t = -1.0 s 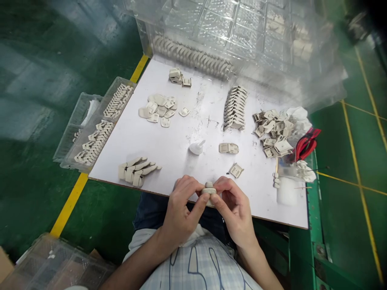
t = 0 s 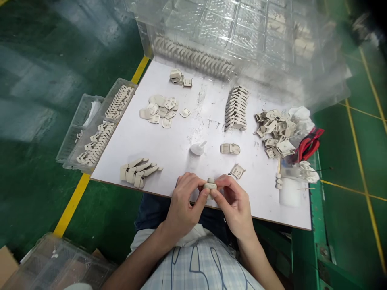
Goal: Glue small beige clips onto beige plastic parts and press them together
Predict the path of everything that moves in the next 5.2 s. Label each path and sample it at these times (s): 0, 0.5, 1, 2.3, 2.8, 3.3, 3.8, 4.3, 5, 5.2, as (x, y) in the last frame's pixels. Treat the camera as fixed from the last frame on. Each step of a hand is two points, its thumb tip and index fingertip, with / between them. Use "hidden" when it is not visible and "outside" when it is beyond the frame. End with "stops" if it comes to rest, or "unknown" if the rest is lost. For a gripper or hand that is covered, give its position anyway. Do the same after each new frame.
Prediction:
beige plastic part: (210, 187) (209, 187) (211, 196) (211, 193) (202, 188) (208, 190) stops
crumpled white tissue: (309, 172) (309, 172) (309, 172) (309, 172) (309, 172) (298, 207) (221, 186) (228, 186) (241, 195) (221, 186)
left hand: (206, 187)/(208, 196) (206, 187)/(208, 197) (209, 196)/(213, 204) (213, 193)/(213, 193) (203, 185)/(199, 183) (210, 188)/(208, 193) (213, 190)/(211, 195) (212, 189)/(208, 194) (206, 186)/(205, 189) (209, 188)/(206, 193)
right hand: (211, 188)/(213, 193) (209, 190)/(211, 192) (215, 199)/(215, 198) (337, 209)/(329, 205) (323, 179)/(322, 175) (298, 206)/(298, 204) (224, 193)/(218, 191) (231, 192)/(224, 188) (242, 194)/(238, 192) (226, 193)/(219, 190)

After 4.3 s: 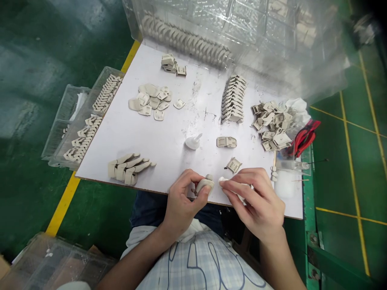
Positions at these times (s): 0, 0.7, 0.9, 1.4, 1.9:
beige plastic part: (204, 185) (199, 186) (202, 187) (204, 187) (195, 183)
crumpled white tissue: (224, 181) (238, 191) (218, 182) (225, 182) (256, 191)
left hand: (208, 185)/(204, 190) (202, 182)/(200, 185) (205, 183)/(202, 189) (206, 186)/(204, 191) (197, 178)/(196, 179)
right hand: (228, 187)/(220, 184) (238, 189)/(235, 188) (223, 189)/(215, 186) (226, 188)/(220, 185) (254, 187)/(257, 184)

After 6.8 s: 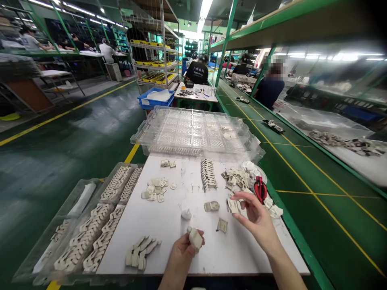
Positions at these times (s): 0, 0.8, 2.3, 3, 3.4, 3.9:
beige plastic part: (195, 238) (208, 285) (186, 252) stops
small beige clip: (233, 205) (213, 267) (197, 243) stops
white glue bottle: (186, 215) (186, 215) (224, 231) (219, 230) stops
left hand: (192, 243)/(201, 236) outside/(214, 273) (179, 251)/(195, 246) stops
right hand: (236, 209)/(237, 193) (220, 263)/(213, 251) (221, 222)/(228, 235) (216, 219)/(222, 236) (214, 220)/(221, 238) (213, 221)/(218, 238)

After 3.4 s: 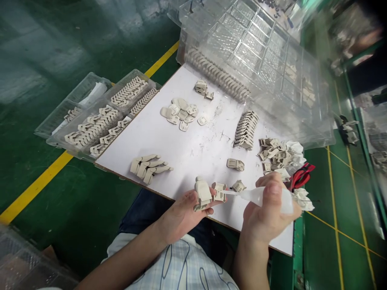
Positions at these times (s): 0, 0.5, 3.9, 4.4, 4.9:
white glue bottle: (269, 198) (267, 198) (217, 157) stops
thin metal pick: hidden hidden hidden (305, 209) (290, 208)

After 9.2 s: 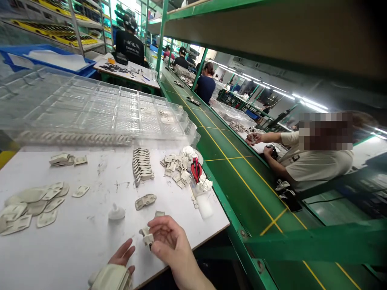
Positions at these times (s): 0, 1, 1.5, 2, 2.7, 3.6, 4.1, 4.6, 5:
beige plastic part: hidden hidden hidden (114, 267) (112, 271) (125, 282) (118, 273) stops
small beige clip: (147, 237) hidden hidden (126, 239) (127, 243) (148, 249) (144, 258) (137, 264) (136, 266)
beige plastic part with attached clip: hidden (252, 144) hidden hidden (178, 208) (179, 211) stops
right hand: (148, 255)/(149, 225) (251, 142)/(252, 142) unknown

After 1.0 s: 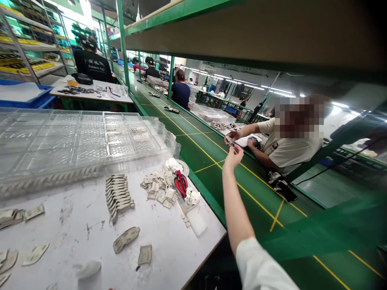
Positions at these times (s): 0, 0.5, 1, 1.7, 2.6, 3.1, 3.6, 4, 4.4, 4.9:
beige plastic part with attached clip: (233, 144) hidden hidden (168, 236) (170, 240) stops

